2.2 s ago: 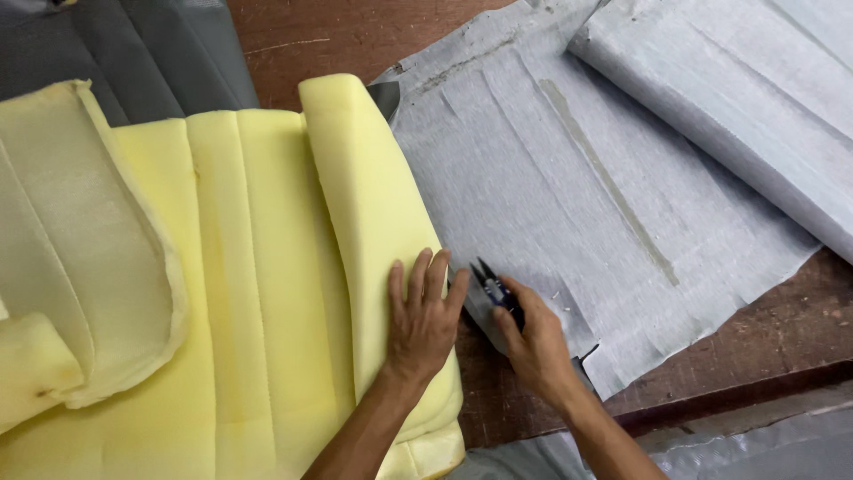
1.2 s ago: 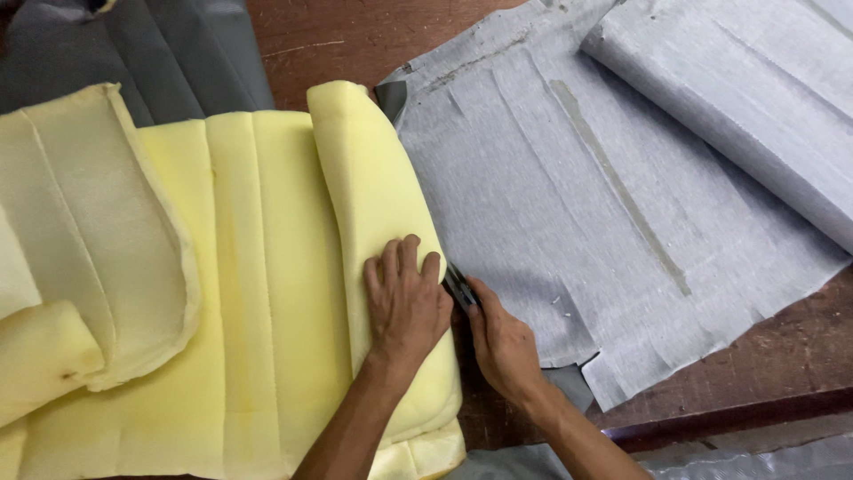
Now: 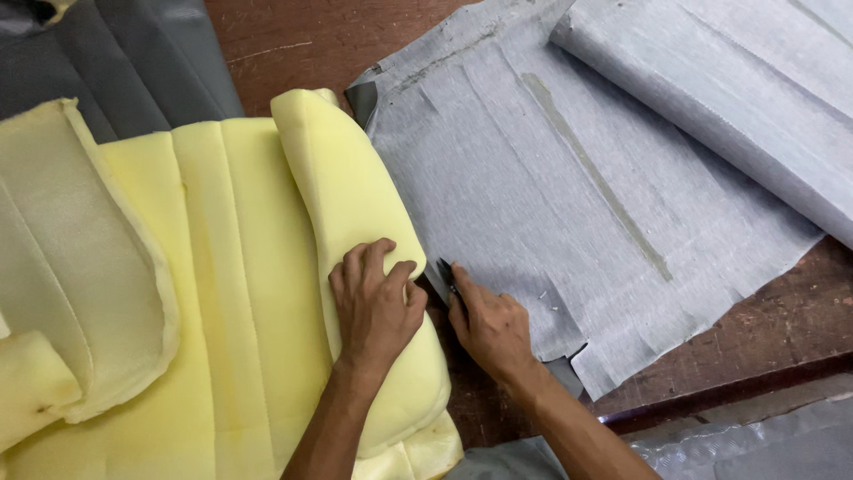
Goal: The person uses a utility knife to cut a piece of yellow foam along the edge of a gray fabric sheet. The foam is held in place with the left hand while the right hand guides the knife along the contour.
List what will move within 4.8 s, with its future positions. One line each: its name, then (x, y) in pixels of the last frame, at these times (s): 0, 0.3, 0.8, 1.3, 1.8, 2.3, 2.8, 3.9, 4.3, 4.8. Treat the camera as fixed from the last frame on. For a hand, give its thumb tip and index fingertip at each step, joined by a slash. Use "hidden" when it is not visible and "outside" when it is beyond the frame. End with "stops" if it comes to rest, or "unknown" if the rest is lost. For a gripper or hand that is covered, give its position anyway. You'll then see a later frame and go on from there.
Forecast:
black thread snips: (448, 277) (438, 277) (445, 274) (431, 266) (432, 265) (428, 260) (424, 265) (428, 252) (500, 258) (558, 255)
yellow foam seat padding: (251, 300) (251, 300) (251, 299) (252, 302) (249, 302) (250, 302) (247, 302) (249, 308) (245, 315) (268, 308)
left hand: (408, 284)/(409, 267) (409, 285)/(409, 268) (401, 287)/(405, 268) (402, 292)/(406, 269) (388, 293)/(395, 270) (385, 297)/(392, 275) (371, 304)/(379, 281) (354, 312)/(362, 300) (369, 321)/(367, 292) (531, 281)/(534, 261)
right hand: (451, 296)/(455, 264) (446, 294)/(448, 259) (451, 292)/(451, 260) (435, 283)/(439, 248) (439, 287)/(443, 250) (435, 277)/(436, 246) (431, 284)/(433, 250) (431, 266)/(432, 238) (492, 270)/(503, 240) (552, 262)/(560, 238)

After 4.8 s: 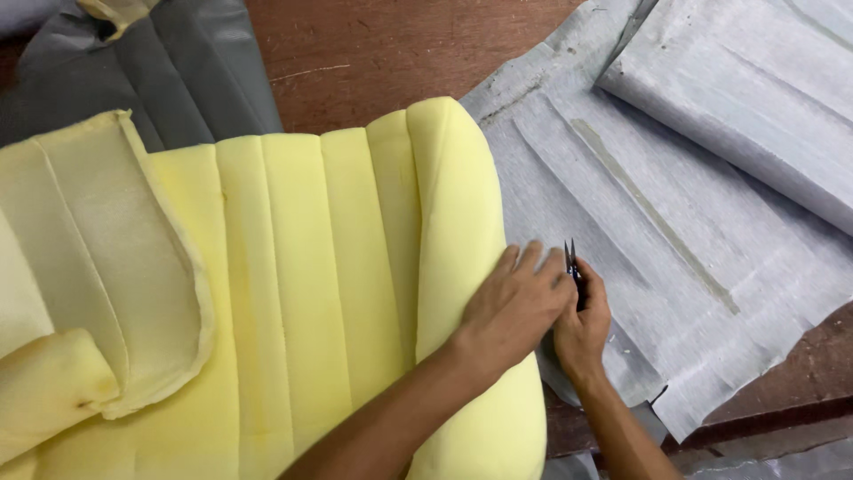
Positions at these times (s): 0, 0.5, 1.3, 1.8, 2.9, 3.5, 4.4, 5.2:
black thread snips: (574, 272) (530, 271) (461, 282) (457, 285) (449, 277) (448, 274) (445, 269) (442, 265)
left hand: (548, 295)/(552, 276) (481, 282)/(485, 242) (437, 276)/(430, 260) (434, 274)/(428, 264) (421, 267)/(418, 261) (406, 265)/(410, 260) (398, 262)/(399, 254) (385, 260)/(385, 252)
right hand: (568, 278)/(576, 256) (521, 272)/(532, 251) (464, 297)/(467, 264) (462, 295)/(463, 268) (456, 293)/(460, 264) (453, 290)/(459, 261) (448, 283)/(455, 255) (443, 278)/(449, 250)

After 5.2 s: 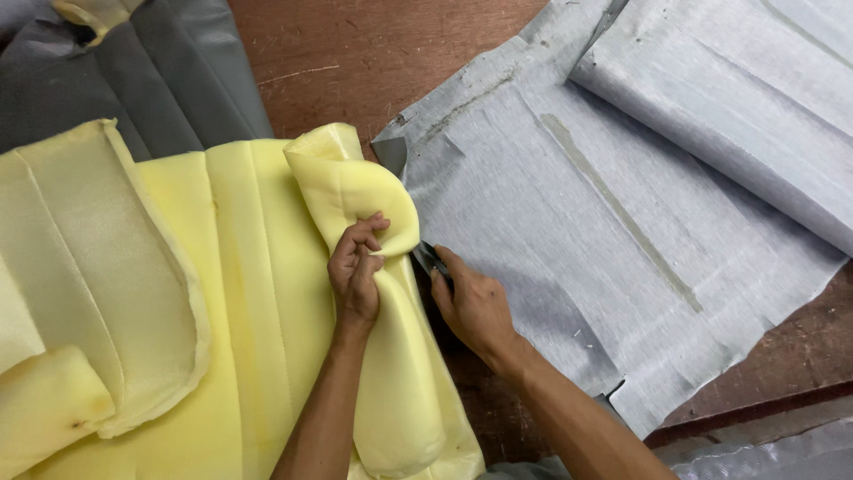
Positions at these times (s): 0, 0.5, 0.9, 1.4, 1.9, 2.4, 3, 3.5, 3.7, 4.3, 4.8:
black thread snips: (433, 261) (471, 272) (481, 280) (485, 278) (454, 278) (436, 275) (436, 273) (435, 273) (436, 274) (431, 269) (433, 266)
left hand: (375, 258)/(375, 250) (375, 268)/(379, 257) (443, 275)/(427, 214) (421, 250)/(414, 221) (413, 263)/(400, 239) (414, 263)/(402, 243) (410, 263)/(402, 253) (410, 265)/(401, 257) (406, 264)/(396, 257) (400, 262)/(390, 258) (397, 264)/(388, 260)
right hand: (435, 274)/(440, 246) (464, 283)/(472, 253) (470, 288)/(482, 259) (475, 288)/(487, 259) (443, 293)/(454, 262) (433, 281)/(438, 262) (433, 281)/(439, 260) (432, 277)/(437, 259) (434, 278)/(439, 261) (428, 273)/(436, 260) (427, 272)/(438, 252)

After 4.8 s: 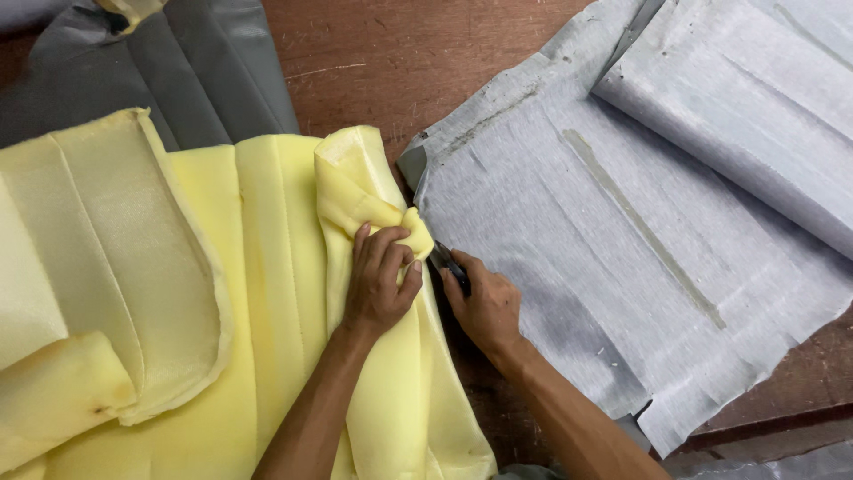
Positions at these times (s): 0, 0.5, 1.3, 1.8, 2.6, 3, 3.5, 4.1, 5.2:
black thread snips: (450, 265) (451, 262) (445, 259) (445, 258) (445, 256) (443, 254) (484, 260) (480, 262) (433, 258)
left hand: (415, 262)/(406, 257) (404, 261)/(397, 258) (394, 256)/(390, 256) (390, 253)/(386, 255) (386, 259)/(385, 256) (387, 260)/(385, 261) (431, 260)/(403, 228) (417, 259)/(411, 238) (417, 256)/(411, 240)
right hand: (443, 272)/(456, 252) (445, 269)/(456, 251) (440, 266)/(451, 251) (443, 266)/(453, 250) (439, 264)/(449, 246) (436, 259)/(446, 245) (467, 266)/(485, 244) (470, 273)/(482, 248) (431, 262)/(431, 242)

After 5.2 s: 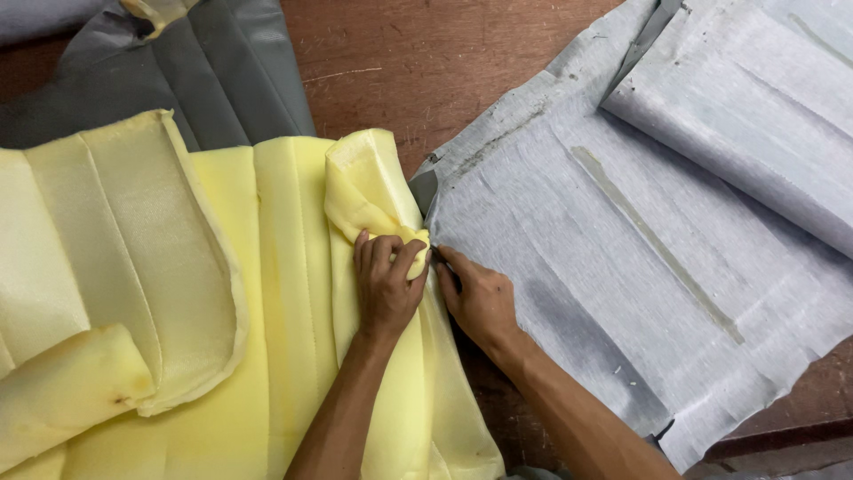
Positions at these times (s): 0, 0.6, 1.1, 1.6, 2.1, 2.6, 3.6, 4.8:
black thread snips: (443, 261) (446, 260) (445, 261) (460, 229) (482, 276) (514, 279) (550, 278) (570, 315)
light gray fabric sheet: (660, 233) (660, 233) (660, 233) (660, 233) (660, 233) (660, 233) (673, 245) (663, 246)
left hand: (426, 258)/(421, 243) (418, 251)/(408, 242) (417, 248)/(409, 236) (422, 253)/(416, 236) (439, 265)/(419, 270) (455, 283)/(443, 280) (502, 299)/(493, 286) (512, 320)/(496, 300)
right hand: (441, 266)/(441, 246) (442, 268)/(445, 243) (439, 264)/(443, 249) (462, 232)/(460, 223) (484, 285)/(482, 267) (489, 279)/(498, 252) (531, 268)/(514, 279) (535, 304)/(533, 296)

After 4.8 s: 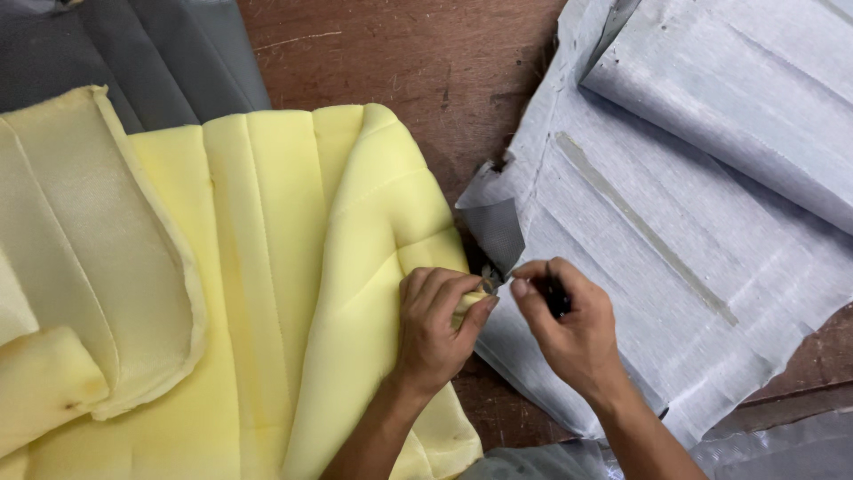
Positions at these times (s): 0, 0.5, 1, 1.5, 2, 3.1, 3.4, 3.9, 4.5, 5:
black thread snips: (552, 293) (511, 298) (537, 290) (473, 307) (482, 324) (578, 344) (563, 329) (571, 331) (604, 330) (563, 344)
yellow foam seat padding: (269, 297) (267, 301) (266, 302) (272, 308) (272, 312) (293, 304) (297, 302) (292, 301) (296, 294) (299, 292)
light gray fabric sheet: (660, 217) (660, 217) (660, 217) (660, 217) (660, 217) (679, 242) (679, 242) (689, 244) (689, 239) (696, 237)
left hand: (493, 301)/(477, 281) (490, 300)/(478, 279) (455, 295)/(428, 269) (423, 292)/(412, 263) (420, 299)/(416, 299) (513, 355)/(509, 331) (511, 361)/(512, 337) (517, 346)/(500, 320) (525, 351)/(515, 333) (532, 357)/(522, 332)
right hand: (516, 284)/(515, 276) (503, 298)/(502, 276) (504, 289)/(505, 289) (479, 309)/(460, 310) (446, 337)/(465, 297) (539, 342)/(542, 326) (530, 335)/(538, 332) (550, 329)/(548, 351) (577, 327)/(577, 315) (549, 343)/(551, 322)

